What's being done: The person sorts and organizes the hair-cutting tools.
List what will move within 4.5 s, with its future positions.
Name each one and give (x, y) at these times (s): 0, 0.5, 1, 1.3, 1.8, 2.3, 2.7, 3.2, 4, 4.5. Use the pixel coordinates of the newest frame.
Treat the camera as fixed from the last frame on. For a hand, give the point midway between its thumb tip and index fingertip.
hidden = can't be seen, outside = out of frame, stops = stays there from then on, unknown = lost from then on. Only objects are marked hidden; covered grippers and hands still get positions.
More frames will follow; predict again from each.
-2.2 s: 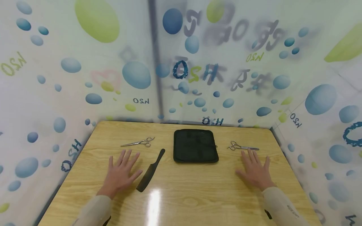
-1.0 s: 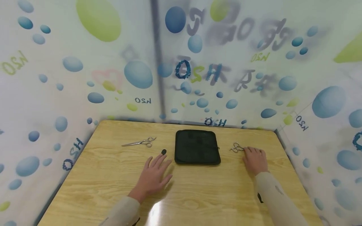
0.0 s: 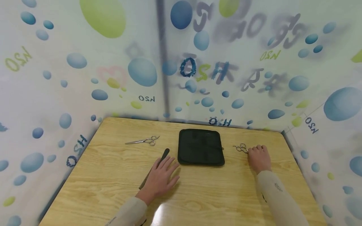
silver thinning scissors: (245, 150) (243, 152) (240, 152) (235, 152) (215, 154) (201, 164) (194, 167) (193, 169) (191, 167) (186, 164)
left hand: (176, 170) (175, 169) (177, 170) (177, 170) (182, 168) (189, 166) (189, 167) (188, 169) (183, 168) (176, 167)
right hand: (248, 154) (244, 155) (240, 153) (236, 153) (217, 156) (201, 162) (195, 166) (193, 168) (195, 164) (212, 152)

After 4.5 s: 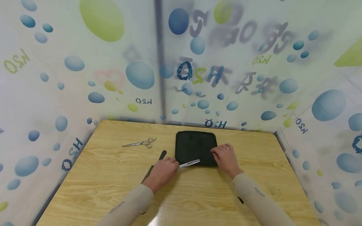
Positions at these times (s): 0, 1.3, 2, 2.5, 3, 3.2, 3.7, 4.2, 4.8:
silver thinning scissors: (183, 165) (177, 161) (171, 155) (170, 154) (171, 155) (172, 157) (173, 156) stops
black zippered tool case: (197, 148) (197, 149) (199, 154) (199, 160) (198, 165) (197, 169) stops
left hand: (174, 168) (168, 164) (163, 159) (162, 158) (163, 158) (163, 158) (165, 158) (168, 157) (171, 158)
right hand: (209, 153) (210, 151) (212, 155) (212, 160) (211, 165) (211, 168) (210, 169) unknown

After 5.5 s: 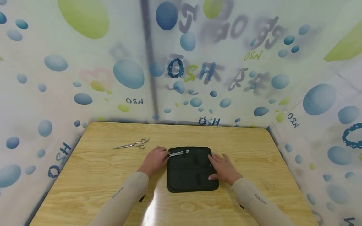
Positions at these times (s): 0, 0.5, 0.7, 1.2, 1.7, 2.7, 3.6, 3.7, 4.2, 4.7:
silver thinning scissors: (173, 154) (173, 155) (173, 155) (173, 155) (176, 154) (178, 153) (181, 153) (183, 153) (185, 153) (186, 153)
left hand: (166, 156) (165, 156) (162, 157) (160, 159) (164, 158) (165, 156) (169, 155) (169, 155) (172, 156) (175, 155)

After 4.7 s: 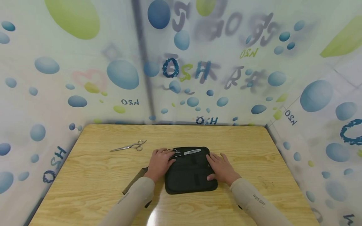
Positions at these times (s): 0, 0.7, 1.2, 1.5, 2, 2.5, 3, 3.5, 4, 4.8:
left hand: (172, 156) (174, 156) (175, 155) (175, 155) (175, 155) (159, 148) (131, 146) (127, 149) (125, 151) (124, 155)

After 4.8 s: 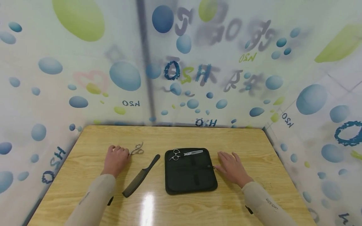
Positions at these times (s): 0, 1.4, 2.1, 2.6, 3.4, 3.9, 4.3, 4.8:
silver pointed scissors: (132, 153) (166, 158) (181, 163) (185, 165) (185, 162) (198, 159) (205, 160) (210, 163)
left hand: (124, 156) (157, 158) (174, 162) (178, 163) (178, 161) (165, 166) (163, 174) (165, 180)
right hand: (214, 160) (200, 159) (188, 162) (187, 164) (191, 166) (203, 164) (211, 165) (217, 168)

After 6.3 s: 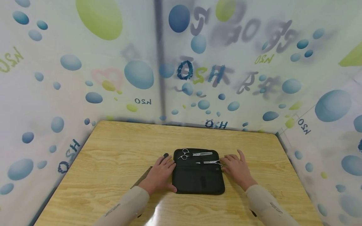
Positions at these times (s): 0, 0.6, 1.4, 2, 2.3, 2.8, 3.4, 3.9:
silver pointed scissors: (212, 162) (209, 161) (207, 162) (206, 162) (203, 162) (202, 162) (201, 162) (198, 162)
right hand: (219, 164) (215, 163) (213, 161) (209, 162) (205, 162) (210, 161) (208, 163) (206, 164)

